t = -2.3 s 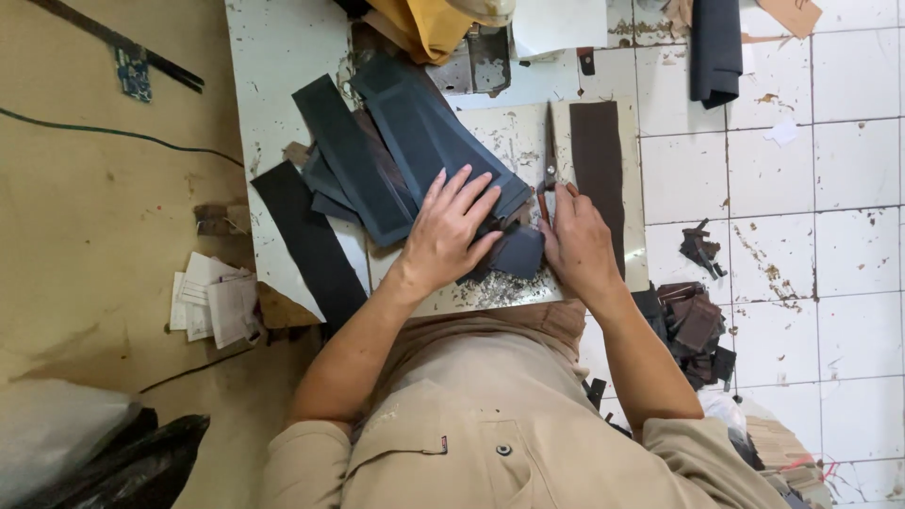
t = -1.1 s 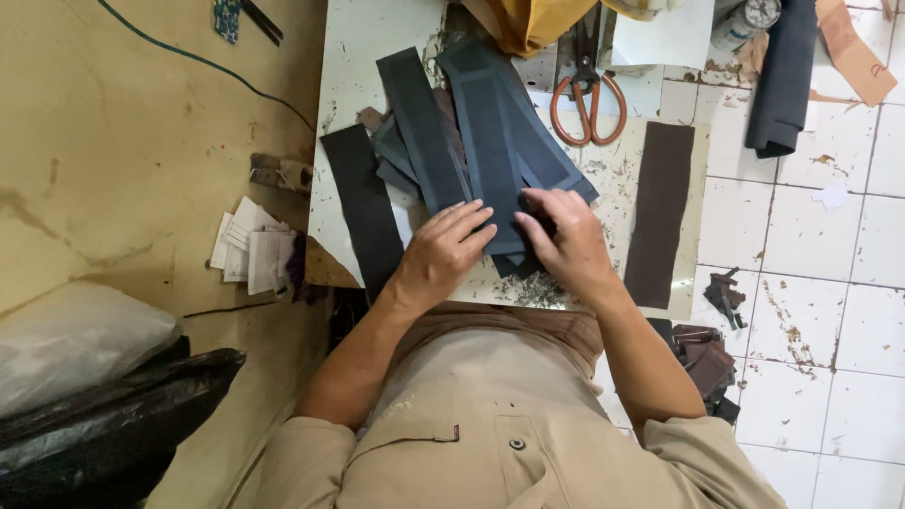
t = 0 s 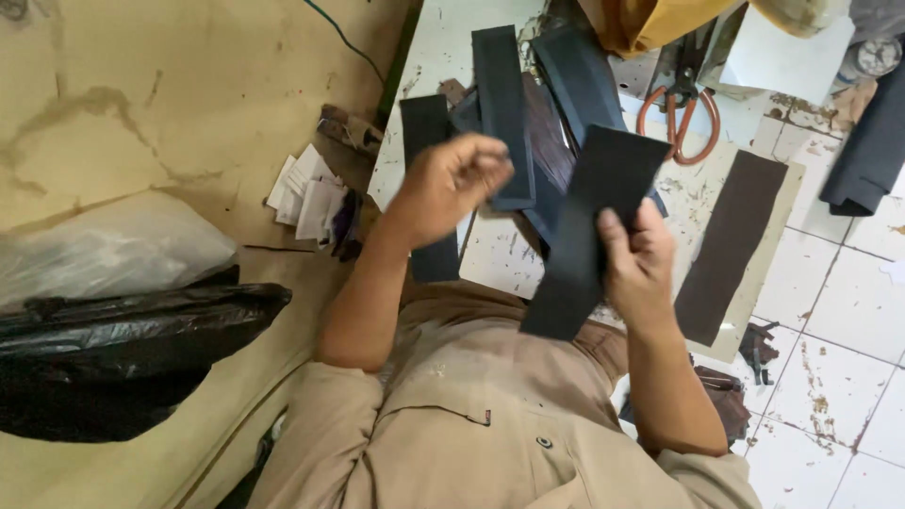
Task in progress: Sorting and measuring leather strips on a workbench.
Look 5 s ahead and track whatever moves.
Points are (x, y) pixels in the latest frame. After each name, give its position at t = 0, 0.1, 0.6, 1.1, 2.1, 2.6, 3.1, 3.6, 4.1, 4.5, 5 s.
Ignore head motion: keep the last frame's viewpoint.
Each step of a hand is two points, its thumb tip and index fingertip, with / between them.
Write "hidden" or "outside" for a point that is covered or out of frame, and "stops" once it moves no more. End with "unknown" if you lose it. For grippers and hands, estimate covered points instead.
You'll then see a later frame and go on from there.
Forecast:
wide black leather strip: (591, 230) (532, 233) (423, 163) stops
stack of green and brown leather strips: (516, 134) (516, 134) (516, 134) (516, 134) (526, 179) (520, 183) (535, 190) (527, 182) (530, 182) (510, 162) (528, 199)
left hand: (508, 173)/(502, 153) (506, 218)/(500, 198) (412, 161)/(388, 153) (480, 195)/(501, 178) (465, 180)/(474, 186) (489, 208)/(478, 188) (490, 198)/(474, 183) (496, 198)/(477, 178) (497, 200)/(480, 174) (508, 213)/(460, 146) (511, 232)/(539, 168)
right hand: (610, 204)/(604, 186) (551, 204)/(546, 184) (508, 183)/(534, 141) (540, 197)/(535, 168) (574, 212)/(547, 203) (537, 190)/(531, 176) (514, 183)/(556, 136) (566, 165)/(558, 150) (519, 200)/(537, 128) (527, 218)/(546, 128) (548, 242)/(562, 174)

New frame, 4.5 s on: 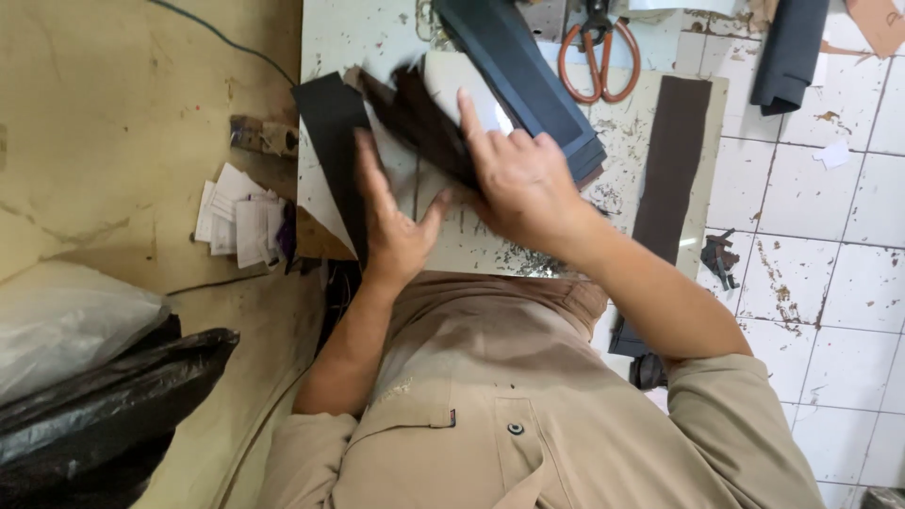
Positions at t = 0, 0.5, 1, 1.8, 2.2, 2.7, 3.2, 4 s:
stack of green and brown leather strips: (438, 139) (467, 173) (472, 169) (493, 198) (508, 215) (513, 209) (510, 211) (501, 161)
left hand: (448, 194)/(378, 135) (457, 211)/(467, 141) (448, 163)/(438, 161) (443, 209)/(434, 163) (457, 224)/(444, 167) (438, 209)/(441, 157) (442, 217)/(452, 158) (466, 168)/(424, 94)
right hand: (469, 193)/(465, 96) (498, 212)/(494, 140) (518, 227)/(518, 156) (557, 246)/(563, 189) (558, 249)/(587, 201) (612, 235)/(610, 211) (583, 226)/(573, 216) (536, 225)/(532, 155)

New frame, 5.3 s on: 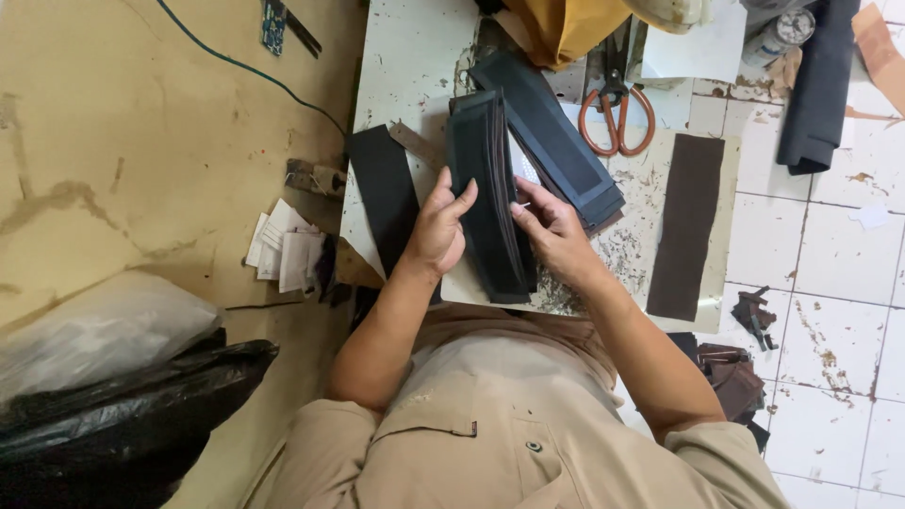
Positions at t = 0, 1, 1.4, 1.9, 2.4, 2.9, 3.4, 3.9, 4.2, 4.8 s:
stack of green and brown leather strips: (489, 195) (483, 205) (457, 196) (451, 202) (462, 203) (462, 197) (460, 195) (460, 195) (460, 199) (416, 126)
stack of dark blue-black leather strips: hidden (527, 204) (526, 186) (512, 177) (495, 181) (510, 180) (511, 177) (507, 177) (492, 175) (449, 120)
left hand: (475, 178)/(446, 162) (508, 212)/(475, 179) (489, 199)/(456, 170) (473, 187)/(442, 171) (511, 196)/(436, 172) (513, 185)/(438, 161) (514, 180)/(436, 156) (509, 190)/(438, 166) (489, 186)/(439, 165) (430, 101)/(386, 83)
right hand: (515, 207)/(511, 177) (535, 215)/(531, 182) (563, 206)/(563, 170) (550, 194)/(551, 164) (517, 206)/(519, 177) (533, 192)/(524, 175) (543, 194)/(541, 174) (541, 189)/(541, 169) (521, 194)/(537, 153) (503, 125)/(512, 85)

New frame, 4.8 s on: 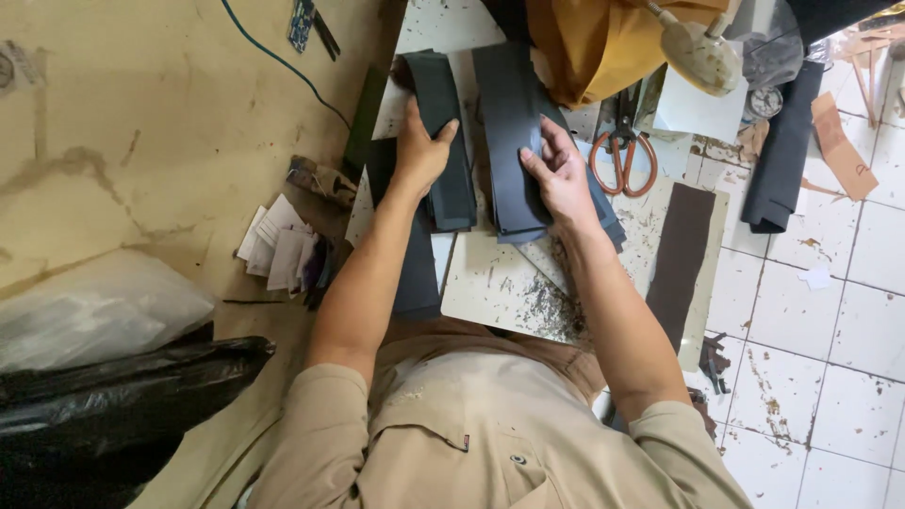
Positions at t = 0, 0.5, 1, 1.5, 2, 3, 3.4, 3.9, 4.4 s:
stack of green and brown leather strips: (443, 141) (441, 122) (455, 142) stops
stack of dark blue-black leather strips: (512, 141) (516, 116) (503, 52) (538, 131) (542, 141) stops
steel ruler: (537, 259) (537, 259) (537, 259) (504, 230) (504, 236) (546, 200) (558, 177) (549, 187) (540, 209)
dark leather strip with glued edge: hidden hidden hidden hidden hidden (543, 284) (508, 276) (531, 278) (545, 274)
left hand: (453, 120)/(410, 95) (476, 110)/(458, 84) (476, 64)/(456, 39) (473, 58)/(471, 45) (467, 57)/(469, 57) (549, 276)/(552, 270) (510, 172)/(514, 138) (518, 293)/(520, 257) (530, 293)/(532, 260)
right hand: (524, 152)/(536, 116) (522, 138)/(532, 104) (526, 212)/(530, 185) (531, 267)/(540, 271) (536, 277)/(548, 281) (630, 299)/(615, 300) (567, 245)/(561, 234) (550, 242)/(560, 208) (543, 270)/(549, 232)

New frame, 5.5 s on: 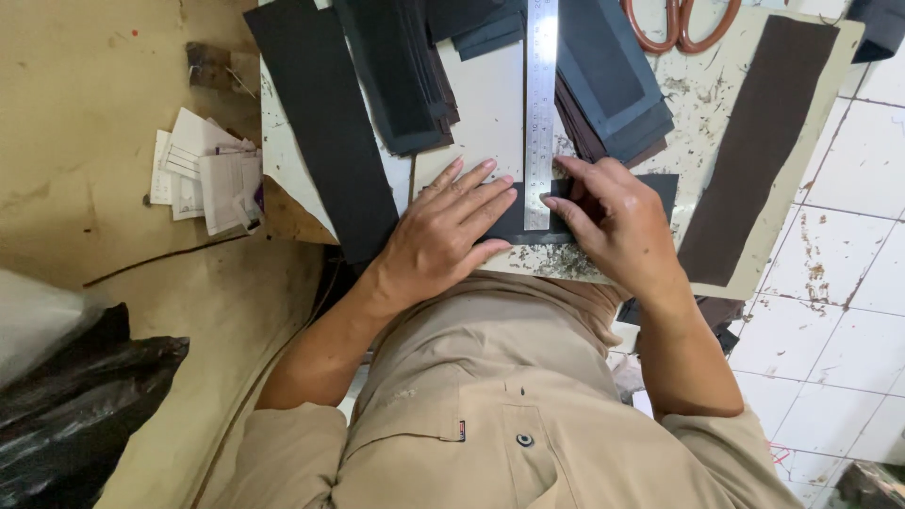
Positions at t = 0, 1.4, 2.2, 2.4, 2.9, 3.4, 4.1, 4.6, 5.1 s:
steel ruler: (540, 113) (531, 91) (532, 105) (555, 92) stops
narrow black leather strip: hidden hidden hidden hidden hidden hidden outside (548, 231) (511, 298)
left hand: (515, 245)/(518, 192) (515, 244)/(520, 190) (512, 245)/(516, 193) (505, 236)/(509, 183) outside outside outside (576, 204)/(587, 176) (427, 290)/(423, 278)
right hand: (552, 203)/(558, 161) (549, 201)/(555, 160) (549, 201)/(555, 160) (555, 199)/(562, 159) (592, 193)/(595, 165) (576, 134)/(581, 99) outside (604, 270)/(635, 189) (611, 308)/(612, 299)

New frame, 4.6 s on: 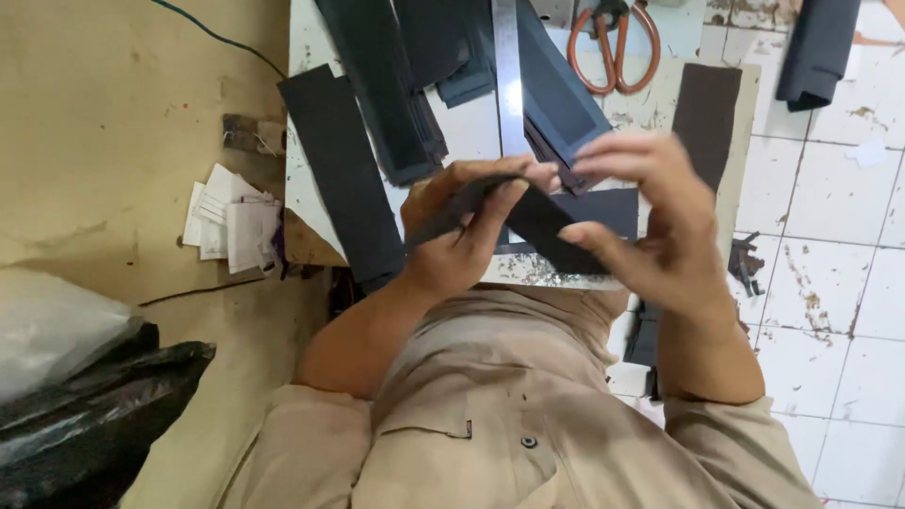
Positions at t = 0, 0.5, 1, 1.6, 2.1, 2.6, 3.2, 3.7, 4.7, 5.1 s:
narrow black leather strip: (516, 209) (501, 297) (531, 272) (526, 268) (526, 271) (533, 268) (533, 266) (533, 265) (524, 271) (526, 270)
left hand: (536, 187)/(540, 163) (428, 291)/(423, 282) (432, 273)/(416, 288) (428, 271)/(418, 286) (424, 275)/(420, 286) (431, 268)/(423, 287) (432, 264)/(424, 283) (432, 263)/(422, 284) (425, 269)/(422, 278) (427, 269)/(424, 280)
right hand: (563, 238)/(580, 176) (591, 304)/(591, 296) (628, 265)/(630, 261) (628, 257)/(648, 248) (631, 257)/(655, 250) stops

